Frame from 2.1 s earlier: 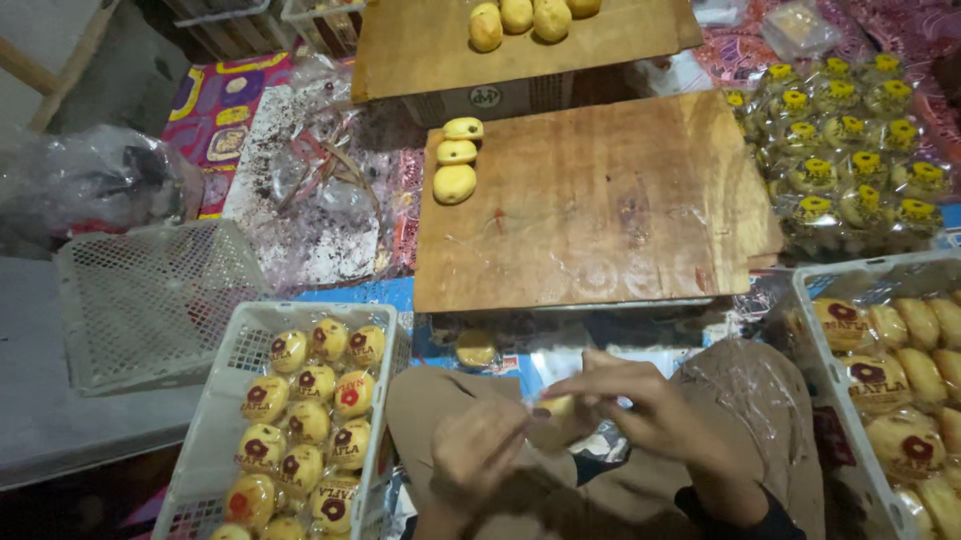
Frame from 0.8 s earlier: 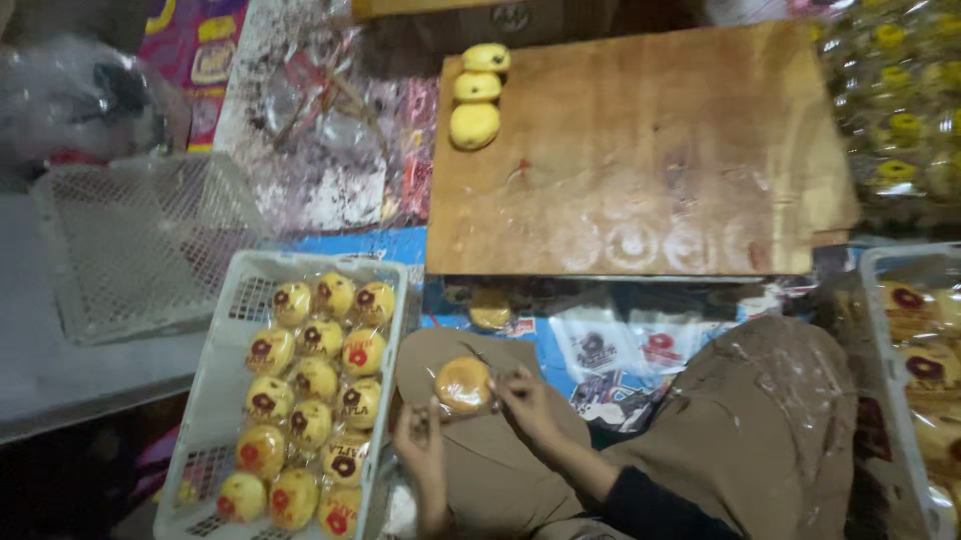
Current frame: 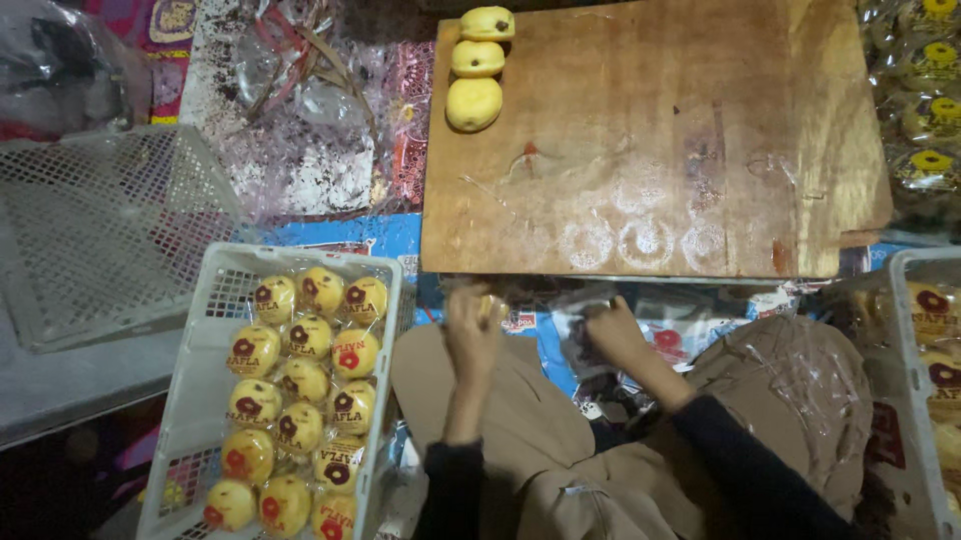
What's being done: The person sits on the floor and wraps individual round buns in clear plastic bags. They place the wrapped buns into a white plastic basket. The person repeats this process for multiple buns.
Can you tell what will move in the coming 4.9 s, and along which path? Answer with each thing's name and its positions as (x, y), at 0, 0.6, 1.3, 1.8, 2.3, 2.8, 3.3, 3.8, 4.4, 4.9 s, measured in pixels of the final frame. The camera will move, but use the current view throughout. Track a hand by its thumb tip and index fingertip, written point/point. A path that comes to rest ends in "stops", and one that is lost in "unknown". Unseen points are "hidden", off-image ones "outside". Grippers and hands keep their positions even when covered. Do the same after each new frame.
wrapped yellow bun: (486, 309) hidden hidden (476, 310) (476, 310) (476, 310) (476, 310) (476, 310) (491, 328) (512, 334)
round yellow bun: (473, 104) (473, 104) (532, 300) (537, 339) (601, 394) (507, 404) (438, 439) (450, 381) outside outside
clear printed plastic bag: (583, 330) (487, 296) (451, 282) (503, 330) (590, 395) (505, 406) (438, 442) (447, 380) outside outside
left hand: (499, 302)/(486, 293) (429, 283)/(443, 270) (393, 298)/(431, 242) (488, 361)/(441, 345) (588, 477)/(571, 474) (457, 364)/(463, 368) (392, 418)/(389, 414) (413, 397)/(405, 396) (502, 368)/(499, 307) (529, 358)/(527, 326)
right hand: (595, 335)/(597, 336) (502, 311)/(494, 286) (516, 332)/(564, 241) (535, 398)/(518, 331) (606, 472)/(606, 464) (606, 397)/(590, 332) (465, 442)/(454, 396) (475, 386)/(484, 386) outside outside

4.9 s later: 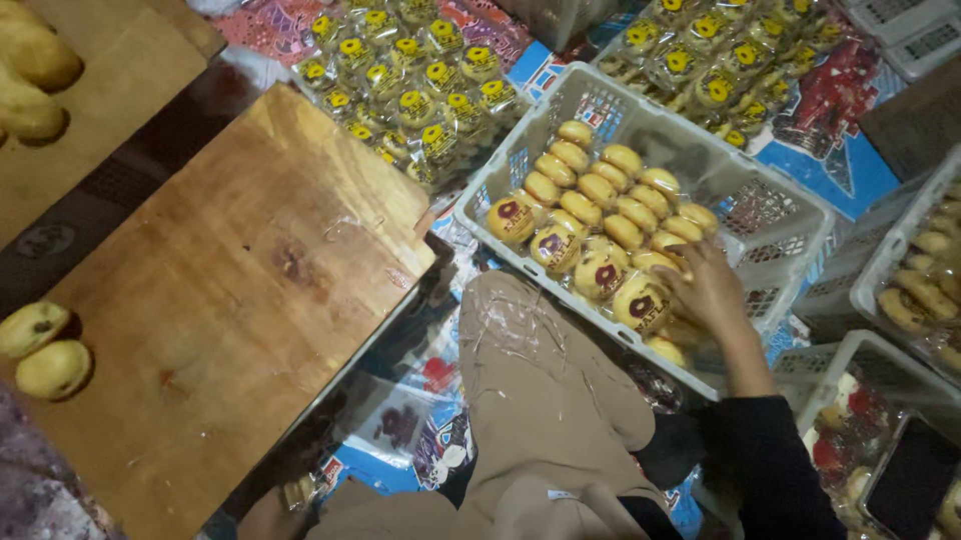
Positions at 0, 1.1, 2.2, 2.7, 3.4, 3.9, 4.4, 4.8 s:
wrapped yellow bun: (294, 492) (582, 384) (731, 250) (714, 259) (714, 259) (714, 259) (714, 259) hidden
wrapped golden bun: (300, 494) (566, 421) (738, 238) (726, 240) hidden hidden (668, 209) hidden
round yellow bun: (683, 279) (704, 285) (704, 285) (704, 285) (704, 285) (704, 285) (704, 285) hidden
clear printed plastic bag: (683, 279) (704, 285) (704, 285) (704, 285) (704, 285) (704, 285) (704, 285) hidden
wrapped bun with flower label: (641, 305) (641, 305) (641, 305) (641, 305) (732, 238) (724, 233) hidden hidden
left hand: (328, 490)/(305, 468) (544, 384)/(566, 378) (517, 389)/(522, 360) (455, 417)/(475, 395) (429, 426)/(444, 409) (415, 429)/(433, 414) (389, 469)/(393, 456) (366, 537)/(343, 525)
right hand: (657, 270)/(675, 246) (571, 462)/(568, 384) (734, 259)/(737, 218) (697, 263)/(716, 223) (739, 230)/(744, 205) (725, 230)/(738, 221) (686, 206)/(690, 210) (343, 429)/(339, 424)

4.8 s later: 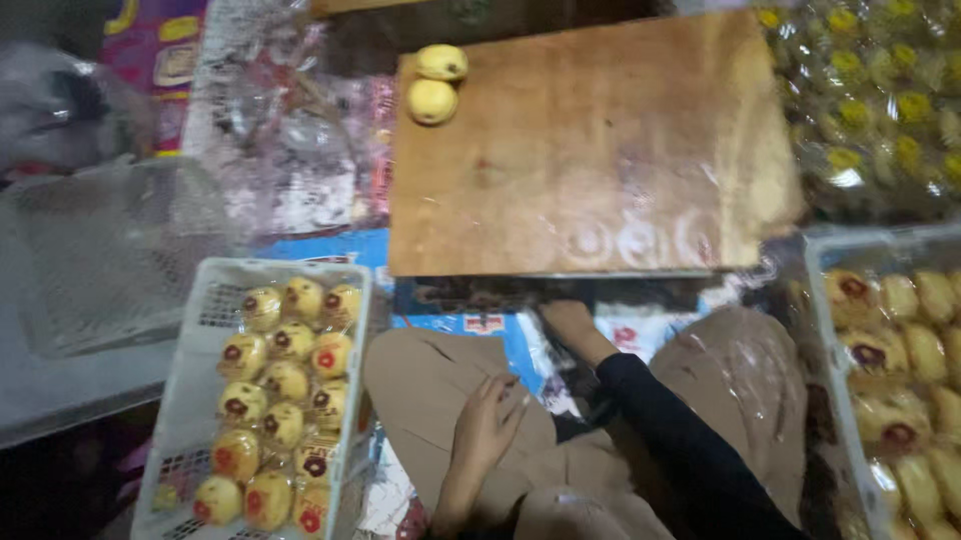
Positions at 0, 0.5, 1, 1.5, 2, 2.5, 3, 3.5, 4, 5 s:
yellow bun with dark spot: (431, 100) (431, 100) (458, 94) (524, 231) (505, 273) (532, 250) (533, 244) (529, 261) (550, 257) (537, 262)
clear printed plastic bag: (565, 339) (592, 351) (351, 298) (431, 250) (452, 281) (477, 273) (475, 270) (471, 286) (464, 290) (454, 296)
left hand: (523, 406)/(515, 381) (565, 346)/(569, 331) (314, 289)/(325, 280) (372, 246)/(391, 233) (395, 285)/(415, 258) (427, 282)/(444, 256) (445, 292)/(436, 263) (456, 307)/(432, 275) (432, 310)/(394, 274) (420, 314)/(381, 285)
right hand: (542, 320)/(541, 313) (581, 373)/(568, 347) (411, 125)/(421, 71) (473, 247)/(506, 191) (451, 336)/(512, 237) (493, 317)/(529, 221) (499, 316)/(538, 199) (502, 329)/(500, 223) (532, 319)/(527, 215) (511, 328)/(526, 210)

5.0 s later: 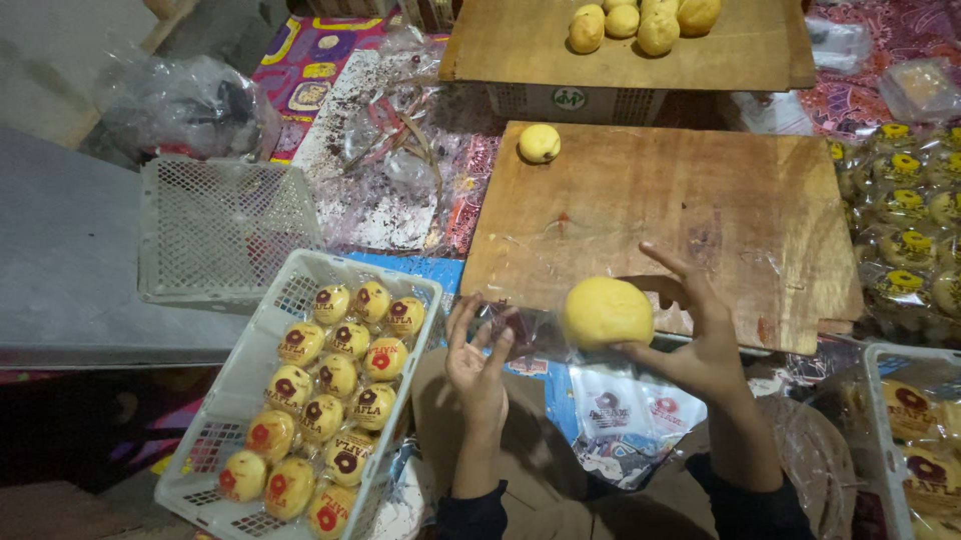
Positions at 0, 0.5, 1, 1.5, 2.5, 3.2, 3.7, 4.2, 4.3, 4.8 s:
yellow bun with dark spot: (607, 314) (567, 337) (549, 355) (483, 329) (559, 405) (490, 393) (514, 357) (525, 365) stops
yellow bun with dark spot: (539, 143) (539, 143) (539, 143) (539, 143) (539, 143) (539, 143) (539, 143) (539, 143) (539, 143) (503, 167)
clear printed plastic bag: (526, 330) (498, 329) (527, 348) (482, 332) (559, 413) (489, 396) (514, 357) (525, 365) stops
clear printed plastic bag: (607, 405) (607, 405) (607, 405) (607, 405) (607, 405) (607, 405) (603, 396) (682, 354) (562, 313) (439, 276)
left hand: (511, 332)/(479, 299) (502, 347)/(444, 293) (496, 328)/(460, 286) (485, 348)/(504, 315) (566, 428)/(571, 412) (461, 387)/(451, 405) (501, 343)/(495, 337) (650, 409)/(640, 358) (562, 321)/(532, 292) (418, 270)/(427, 263)
right hand: (615, 349)/(649, 247) (576, 375)/(575, 321) (559, 388)/(588, 329) (540, 381)/(533, 323) (593, 442)/(588, 431) (519, 393)/(518, 405) (593, 384)/(595, 380) (649, 347)/(687, 308) (574, 357)/(570, 296) (510, 187)/(519, 149)

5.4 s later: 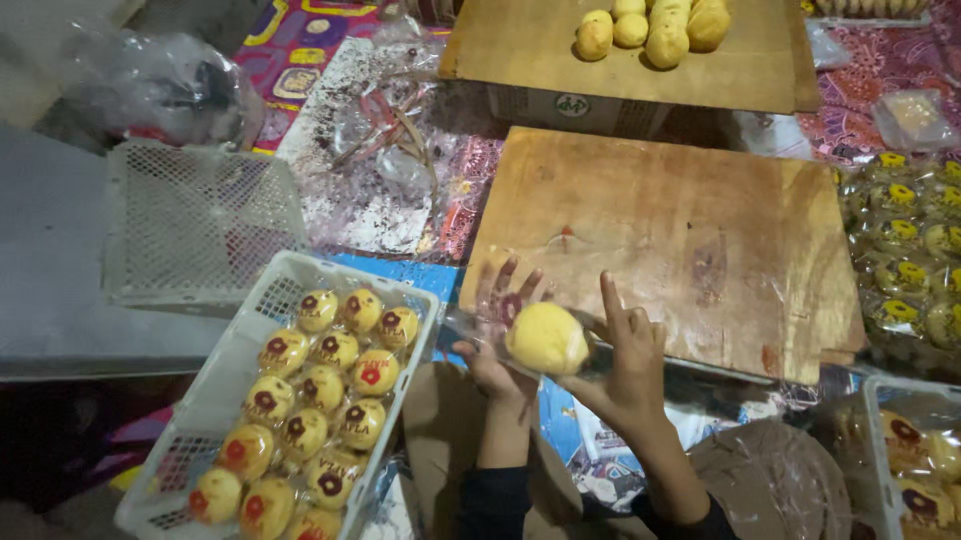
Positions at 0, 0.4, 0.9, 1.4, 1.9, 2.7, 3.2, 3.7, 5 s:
yellow bun with dark spot: (527, 372) (527, 372) (527, 372) (527, 372) (527, 372) (527, 372) (527, 372) (505, 395) (596, 445)
yellow bun with dark spot: (547, 339) (545, 349) (546, 334) (603, 427) (639, 402) (517, 441) (488, 433) outside hidden
clear printed plastic bag: (527, 372) (527, 372) (527, 372) (527, 372) (527, 372) (527, 372) (527, 372) (505, 395) (593, 441)
clear printed plastic bag: (508, 318) (547, 352) (556, 346) (611, 442) (663, 427) (526, 450) (496, 435) outside hidden
left hand: (462, 337)/(479, 268) (542, 350)/(507, 277) (540, 340)/(517, 296) (562, 389)/(584, 367) (627, 447)/(629, 429) (493, 372)/(491, 369) (456, 438)/(451, 449) (538, 409)/(526, 381) (563, 412)/(588, 415)
right hand: (550, 375)/(612, 275) (536, 384)/(637, 290) (553, 389)/(632, 293) (606, 439)/(581, 388) (673, 432)/(663, 395) (636, 440)/(625, 386) (517, 439)/(529, 452) outside (634, 413)/(631, 409)

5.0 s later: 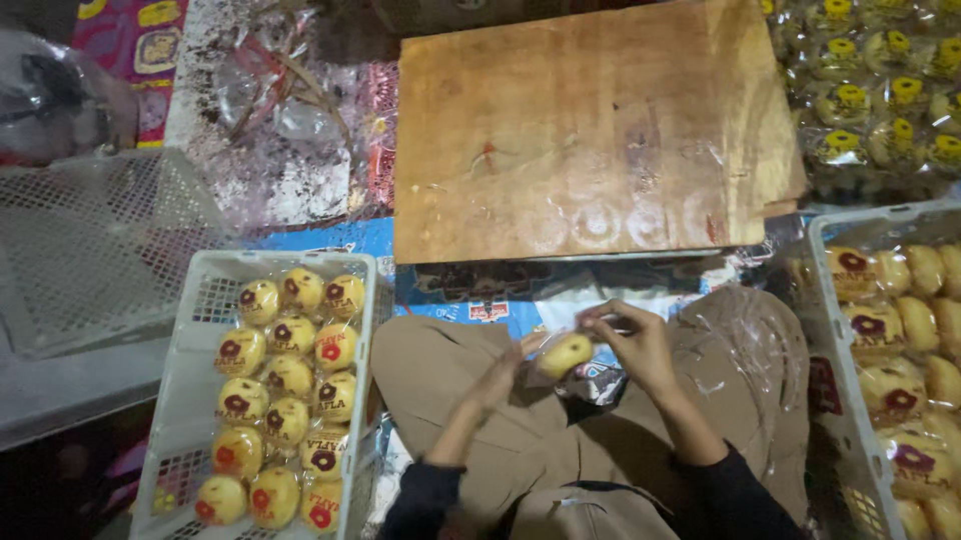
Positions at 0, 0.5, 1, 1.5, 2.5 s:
yellow bun with dark spot: (565, 355) (519, 404) (419, 355) (413, 375) outside
clear printed plastic bag: (562, 353) (520, 401) (420, 359) (414, 378) outside
left hand: (518, 335)/(551, 330) (493, 375)/(502, 370) (400, 390)/(396, 385) (389, 403)/(387, 410) (572, 352)/(576, 345)
right hand: (587, 321)/(585, 317) (550, 365)/(553, 366) (458, 351)/(458, 351) (453, 356)/(458, 337) (905, 475)/outside

